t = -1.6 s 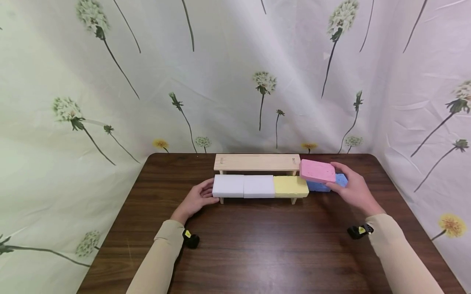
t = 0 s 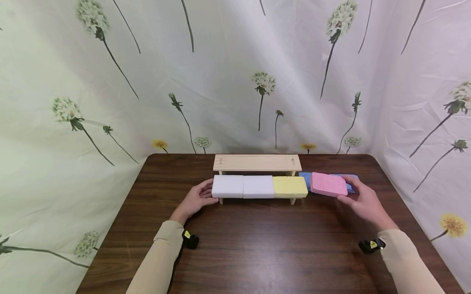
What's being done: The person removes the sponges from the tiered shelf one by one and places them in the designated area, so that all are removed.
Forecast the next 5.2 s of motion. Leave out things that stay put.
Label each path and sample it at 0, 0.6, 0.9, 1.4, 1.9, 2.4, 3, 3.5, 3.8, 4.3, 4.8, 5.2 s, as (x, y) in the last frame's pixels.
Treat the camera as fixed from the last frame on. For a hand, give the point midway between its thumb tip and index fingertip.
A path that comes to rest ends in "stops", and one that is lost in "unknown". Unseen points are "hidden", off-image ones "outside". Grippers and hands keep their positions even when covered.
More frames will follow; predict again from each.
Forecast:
pink sponge: (329, 185) (329, 191) (327, 194) (323, 200) (320, 204) (319, 204) stops
right hand: (329, 187) (330, 193) (328, 195) (324, 200) (320, 203) (319, 203) (318, 201) (318, 200) (318, 200) (315, 194) (300, 191) (292, 187)

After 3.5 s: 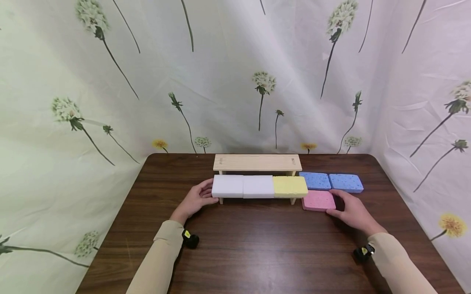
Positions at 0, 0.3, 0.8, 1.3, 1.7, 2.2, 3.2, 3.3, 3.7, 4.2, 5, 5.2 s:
yellow sponge: (290, 187) (290, 187) (290, 187) (290, 187) (290, 187) (290, 186) (297, 188) (300, 188) (307, 189) (316, 190) (334, 191) (337, 192)
right hand: (318, 200) (318, 200) (316, 194) (301, 191) (292, 187) (288, 186) (296, 187) (298, 187) (305, 188) (314, 189) (332, 192) (335, 193)

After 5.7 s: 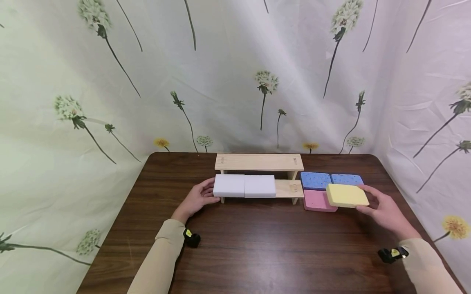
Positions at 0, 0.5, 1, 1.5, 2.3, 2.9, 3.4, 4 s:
yellow sponge: (347, 195) (356, 200) (360, 204) (359, 205) (356, 204) stops
right hand: (346, 197) (354, 202) (359, 205) (359, 206) (357, 206) (355, 204) stops

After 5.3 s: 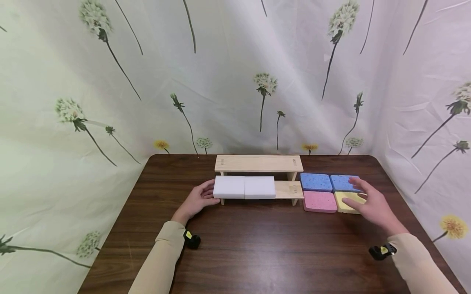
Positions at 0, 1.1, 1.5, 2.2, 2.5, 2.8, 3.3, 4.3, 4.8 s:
right hand: (335, 189) (289, 184) (284, 182) (270, 187) (266, 187) (264, 187) stops

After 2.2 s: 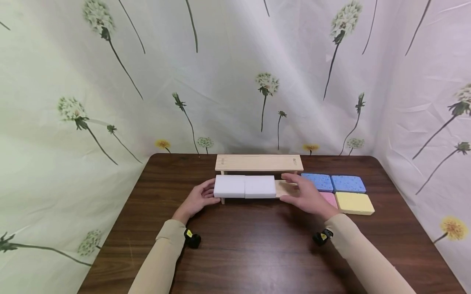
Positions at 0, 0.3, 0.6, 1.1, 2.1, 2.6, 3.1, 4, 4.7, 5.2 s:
white sponge: (260, 187) (260, 187) (260, 187) (261, 188) (261, 188) (262, 189) (262, 190) (279, 195) (291, 203) (296, 207)
right hand: (271, 187) (267, 187) (265, 187) (263, 185) (262, 186) (263, 188) (263, 189) (279, 194) (291, 202) (296, 207)

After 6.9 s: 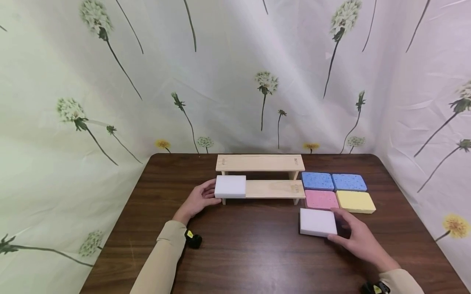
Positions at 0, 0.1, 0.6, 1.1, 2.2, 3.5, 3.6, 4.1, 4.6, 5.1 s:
right hand: (318, 221) (318, 222) (323, 223) (326, 221) (328, 220) (292, 204) (289, 203) (266, 197) (252, 192) (244, 189)

